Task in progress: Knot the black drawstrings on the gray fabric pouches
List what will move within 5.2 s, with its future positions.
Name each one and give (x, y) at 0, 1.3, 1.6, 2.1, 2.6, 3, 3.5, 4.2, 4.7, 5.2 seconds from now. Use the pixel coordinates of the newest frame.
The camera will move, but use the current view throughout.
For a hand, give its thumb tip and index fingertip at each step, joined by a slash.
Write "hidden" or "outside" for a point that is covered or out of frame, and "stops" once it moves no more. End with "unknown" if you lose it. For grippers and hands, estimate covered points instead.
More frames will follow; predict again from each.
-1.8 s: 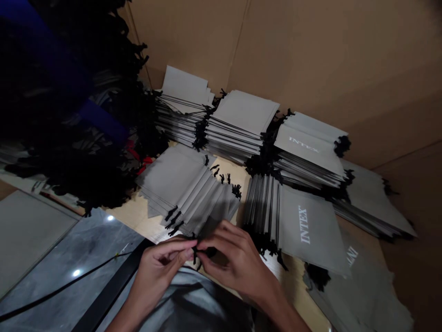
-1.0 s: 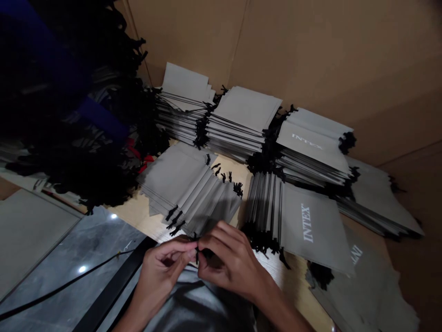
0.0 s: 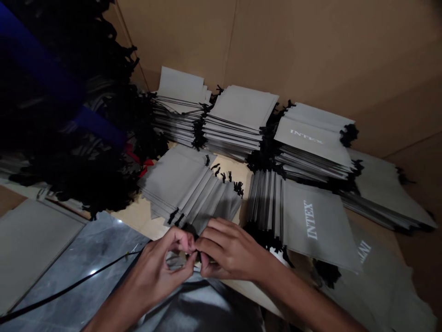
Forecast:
left hand: (190, 251)/(188, 252) (178, 240)/(165, 246) (171, 232)/(163, 242) (191, 229)/(186, 225) (206, 240)/(223, 237) (212, 246)/(214, 237) (200, 238)/(203, 233) (191, 236)/(191, 240) (190, 238)/(186, 237) (185, 227)/(181, 231)
right hand: (206, 251)/(195, 252) (202, 243)/(206, 256) (211, 228)/(220, 242) (229, 234)/(240, 251) (230, 246)/(242, 263) (228, 241)/(218, 234) (206, 234)/(205, 232) (204, 235)/(202, 240) (205, 234)/(190, 233) (193, 229)/(194, 237)

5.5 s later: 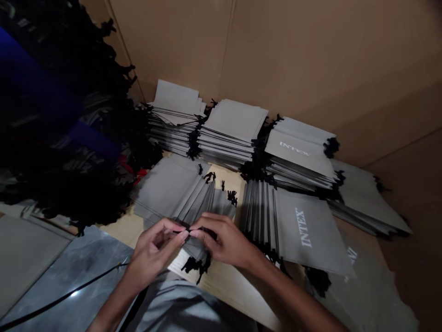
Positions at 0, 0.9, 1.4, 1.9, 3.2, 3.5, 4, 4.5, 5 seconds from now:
bunch of gray drawstring pouches: (211, 212) (210, 230) (210, 229) (210, 232) (206, 230) (207, 231) (209, 231) (204, 233) (209, 233)
left hand: (186, 234)/(181, 235) (133, 237)/(137, 241) (163, 241)/(165, 238) (181, 241)/(188, 230) (183, 229)/(192, 220) (189, 232)/(195, 226) (185, 231)/(192, 220) (177, 237)/(189, 230) (180, 259)/(185, 254)
right hand: (192, 233)/(187, 239) (221, 239)/(214, 251) (208, 224)/(213, 243) (196, 237)/(200, 240) (219, 242)/(202, 237) (211, 231)/(203, 230) (192, 227)/(186, 223) (198, 267)/(197, 258) (201, 255)/(199, 246)

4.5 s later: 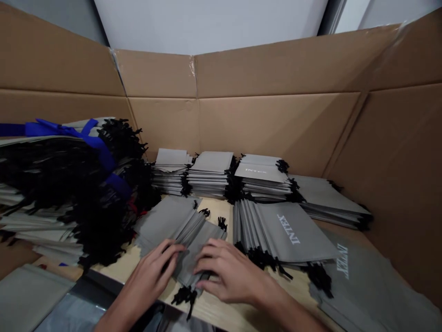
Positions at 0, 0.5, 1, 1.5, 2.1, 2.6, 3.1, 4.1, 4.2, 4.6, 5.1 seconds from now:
bunch of gray drawstring pouches: (200, 251) (204, 245) (207, 243) (210, 242) (210, 243) (210, 244) (211, 244) (208, 242) (208, 241) (208, 242) (207, 248)
left hand: (176, 257)/(188, 252) (180, 277)/(183, 267) (189, 274)/(198, 269) (190, 277)/(197, 272) (190, 279)/(194, 275) (190, 285)/(192, 269) (195, 286)/(182, 280) (187, 278)/(183, 277) (188, 277)/(185, 277) (189, 262)/(179, 268) (186, 274)/(193, 279)
right hand: (198, 288)/(196, 276) (198, 265)/(196, 261) (202, 259)/(200, 260) (207, 271)/(202, 271) (204, 275)/(200, 273) (206, 283)/(201, 281) (205, 291)/(195, 290) (203, 276)/(200, 274) (204, 276)/(200, 276) (200, 274)/(195, 270) (208, 271)/(209, 279)

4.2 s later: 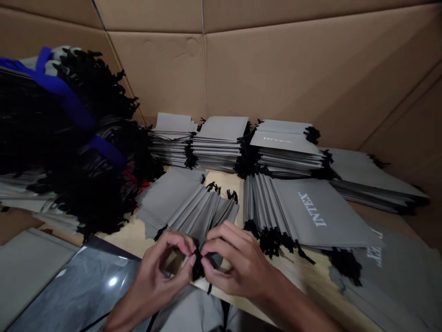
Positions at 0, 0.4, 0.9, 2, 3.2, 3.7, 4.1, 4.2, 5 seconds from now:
bunch of gray drawstring pouches: (213, 219) (213, 219) (211, 227) (213, 225) (210, 227) (215, 222) (214, 229) stops
left hand: (190, 254)/(185, 256) (190, 240)/(179, 245) (187, 252)/(196, 257) (185, 262)/(191, 262) (190, 260)/(185, 261) (191, 258)/(189, 258) (184, 252)/(192, 243) (183, 247)/(193, 236) (189, 248)/(200, 240)
right hand: (208, 256)/(203, 257) (204, 253)/(198, 251) (213, 253)/(214, 262) (201, 257)/(203, 259) (207, 270)/(204, 281) (213, 261)/(202, 254) (211, 248)/(207, 246) (209, 246)/(207, 244) (215, 236)/(210, 236)

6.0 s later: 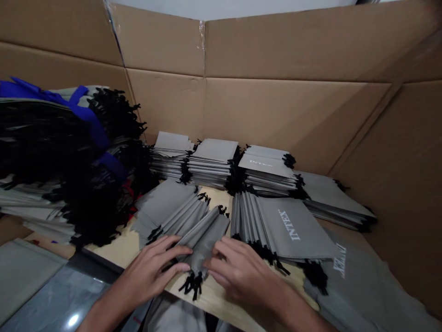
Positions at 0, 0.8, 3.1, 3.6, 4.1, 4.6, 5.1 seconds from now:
bunch of gray drawstring pouches: (204, 240) (208, 231) (215, 227) (216, 229) (215, 232) stops
right hand: (215, 267)/(208, 266) (201, 265)/(200, 263) (223, 267)/(218, 261) (223, 274)/(216, 268) (211, 281)/(214, 281) (214, 278)/(215, 278) (211, 277)/(213, 274)

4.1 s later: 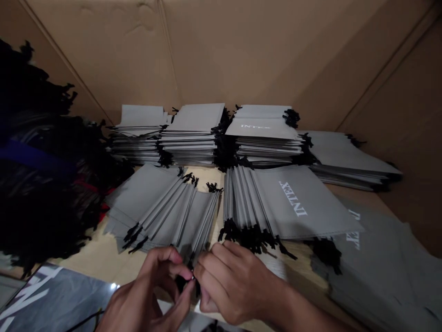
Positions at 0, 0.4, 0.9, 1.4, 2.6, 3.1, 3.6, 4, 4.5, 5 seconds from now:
left hand: (193, 281)/(177, 263) (193, 288)/(182, 291) (191, 285)/(176, 290) (194, 281)/(171, 282) (189, 248)/(184, 254) (185, 253)/(170, 260) (189, 289)/(188, 262) (180, 287)/(182, 282) (176, 288)/(171, 287) (174, 293)/(164, 303)
right hand: (195, 290)/(202, 284) (197, 289)/(202, 281) (195, 285)/(199, 278) (206, 277)/(197, 275) (206, 263)/(200, 262) (203, 260)/(188, 240) (194, 270)/(190, 267) (195, 279)/(183, 275) (193, 280)/(184, 281) (199, 280)/(182, 283)

